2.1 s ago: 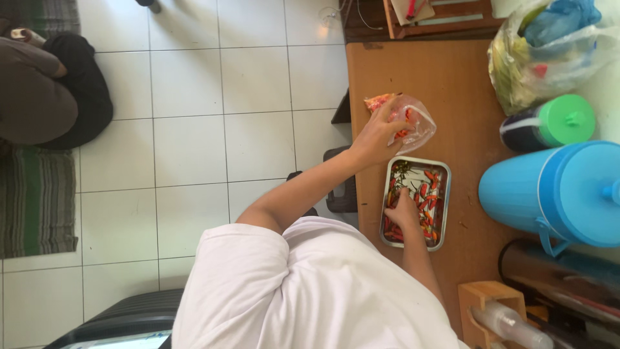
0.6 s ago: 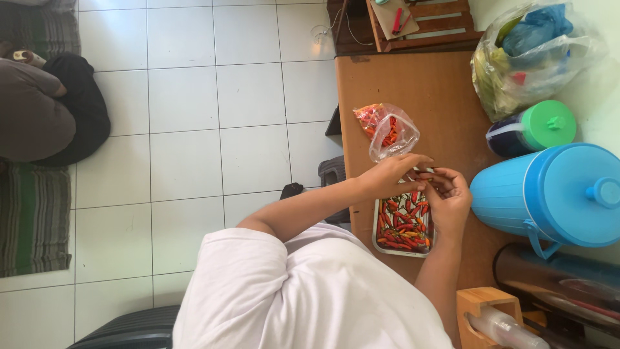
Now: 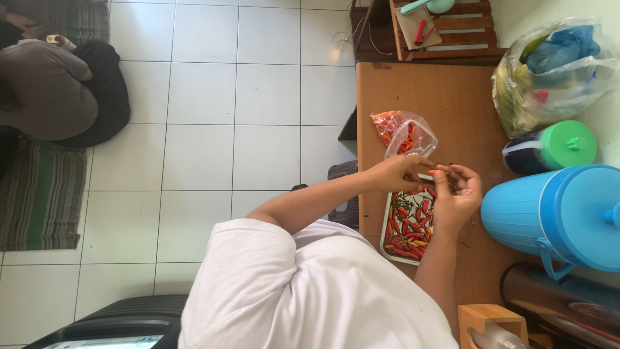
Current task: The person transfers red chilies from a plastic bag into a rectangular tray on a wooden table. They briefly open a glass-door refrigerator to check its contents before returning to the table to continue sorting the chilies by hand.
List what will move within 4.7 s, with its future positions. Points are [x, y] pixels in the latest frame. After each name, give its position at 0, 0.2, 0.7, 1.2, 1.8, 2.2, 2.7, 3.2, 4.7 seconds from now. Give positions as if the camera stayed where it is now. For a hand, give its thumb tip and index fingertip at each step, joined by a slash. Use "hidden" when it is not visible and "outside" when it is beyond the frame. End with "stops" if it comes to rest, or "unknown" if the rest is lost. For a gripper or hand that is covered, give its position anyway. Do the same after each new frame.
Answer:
clear plastic bag of chilies: [405, 134] [405, 134] [405, 134] [405, 134] [405, 134] [405, 134] [438, 119] [455, 120] [426, 111]
small bunch of red chilies: [435, 172] [435, 176] [424, 179] [416, 165] hidden hidden hidden hidden hidden
red and orange chilies: hidden hidden hidden hidden hidden hidden hidden [430, 187] [404, 191]
left hand: [419, 187]/[430, 166] [416, 178]/[429, 165] [421, 179]/[429, 166] [419, 164]/[424, 155] [401, 160]/[406, 150] [399, 149]/[411, 143] [414, 133]/[429, 127] [414, 140]/[426, 137] [402, 155]/[413, 152]
right hand: [438, 171]/[454, 166] [444, 170]/[459, 166] [433, 168]/[441, 161] [422, 174]/[417, 182] [401, 165]/[405, 174] [428, 180]/[422, 183] [446, 203]/[445, 200] [426, 189]/[431, 186] [399, 193]/[399, 188]

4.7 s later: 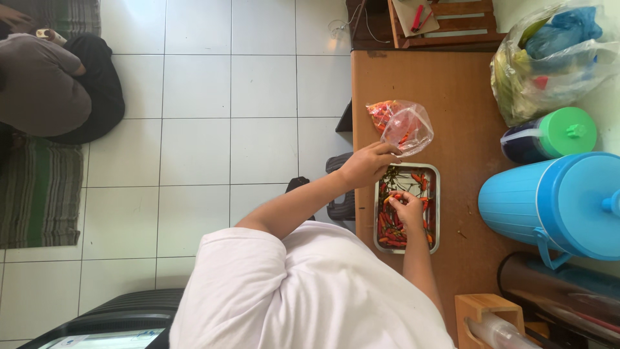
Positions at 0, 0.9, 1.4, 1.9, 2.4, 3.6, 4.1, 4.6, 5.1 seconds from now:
clear plastic bag of chilies: [402, 126] [380, 129] [380, 129] [380, 129] [410, 172] [466, 65] outside [457, 2] [454, 52]
red and orange chilies: [395, 197] [414, 183] [425, 187] [416, 204] [430, 178] [464, 121] [467, 51] [456, 85] [424, 114]
left hand: [387, 164]/[398, 162] [407, 190]/[417, 179] [411, 187]/[418, 185] [420, 201]/[426, 197] [423, 179]/[427, 175] [457, 121]/[468, 118] [463, 46]/[470, 43] [452, 80]/[464, 77] [433, 117]/[435, 124]
right hand: [390, 199]/[390, 193] [410, 184]/[421, 172] [425, 192]/[423, 188] [424, 207]/[414, 215] [439, 198]/[433, 213] [470, 156]/[459, 154] [461, 68]/[480, 79] [448, 112]/[439, 119] [445, 139]/[434, 144]

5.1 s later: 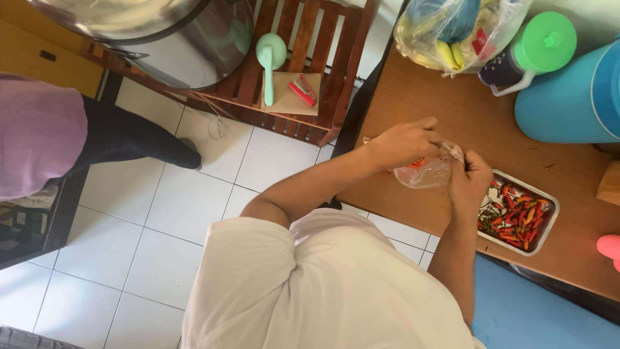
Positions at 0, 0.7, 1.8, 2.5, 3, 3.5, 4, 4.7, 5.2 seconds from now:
clear plastic bag of chilies: [424, 169] [434, 143] [439, 142] [472, 138] [506, 135] [530, 156] [507, 152] stops
rectangular metal tray: [513, 212] [513, 212] [513, 212] [513, 212] [528, 210] [498, 208] [496, 203] stops
red and yellow chilies: hidden hidden hidden hidden hidden hidden hidden [543, 204] [514, 190]
left hand: [427, 156]/[435, 156] [413, 139]/[427, 122] [425, 142]/[435, 117] [453, 131]/[475, 102] [484, 125]/[505, 92] [505, 156]/[539, 133] [476, 165]/[499, 161] [522, 169]/[543, 164] [521, 179]/[519, 177]
right hand: [455, 153]/[452, 165] [461, 131]/[462, 146] [462, 142]/[466, 150] [461, 228]/[451, 220] [487, 214]/[490, 207] [505, 217]/[510, 210] [491, 207]/[504, 202] [540, 207]/[539, 203] [526, 195]/[528, 190]

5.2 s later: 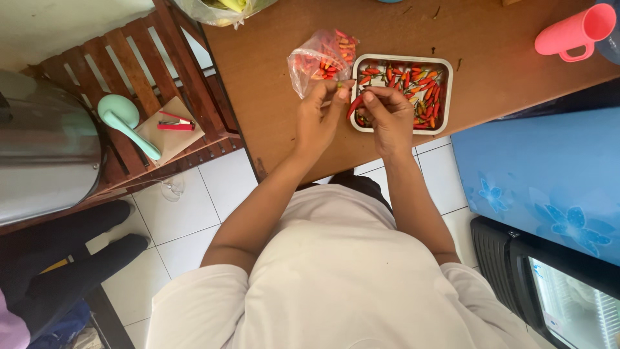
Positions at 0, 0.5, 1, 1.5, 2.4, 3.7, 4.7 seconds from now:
clear plastic bag of chilies: [323, 61] [323, 61] [323, 61] [323, 61] [315, 69] [311, 114] [318, 142]
red and yellow chilies: [353, 100] [345, 107] [342, 108] [331, 115] hidden hidden hidden
left hand: [343, 90]/[345, 87] [346, 114]/[342, 112] [342, 115]/[341, 112] [330, 114]/[324, 115] [325, 88]/[323, 66] [306, 128]/[294, 101] [299, 132]/[277, 111]
right hand: [368, 95]/[369, 89] [358, 104]/[361, 115] [356, 96]/[354, 102] [332, 107]/[338, 110] [367, 106]/[363, 101] [370, 104]/[358, 83] [390, 96]/[386, 80]

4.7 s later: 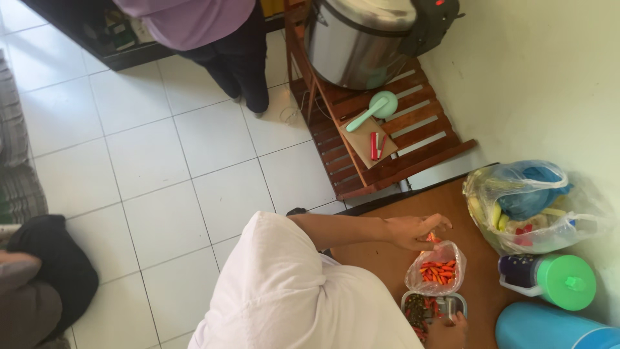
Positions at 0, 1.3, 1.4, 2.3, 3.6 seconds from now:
clear plastic bag of chilies: [436, 269] [420, 228] stops
orange-red chili: hidden [500, 247] [495, 239] [435, 199] [428, 139]
left hand: [438, 249]/[446, 225] [454, 202]/[464, 190] [450, 198]/[459, 187] [425, 201]/[442, 187] [423, 142]/[430, 137]
right hand: [451, 316]/[462, 309] [490, 248]/[518, 248] [484, 240]/[514, 240] [431, 207]/[443, 200] [466, 213]/[467, 215]

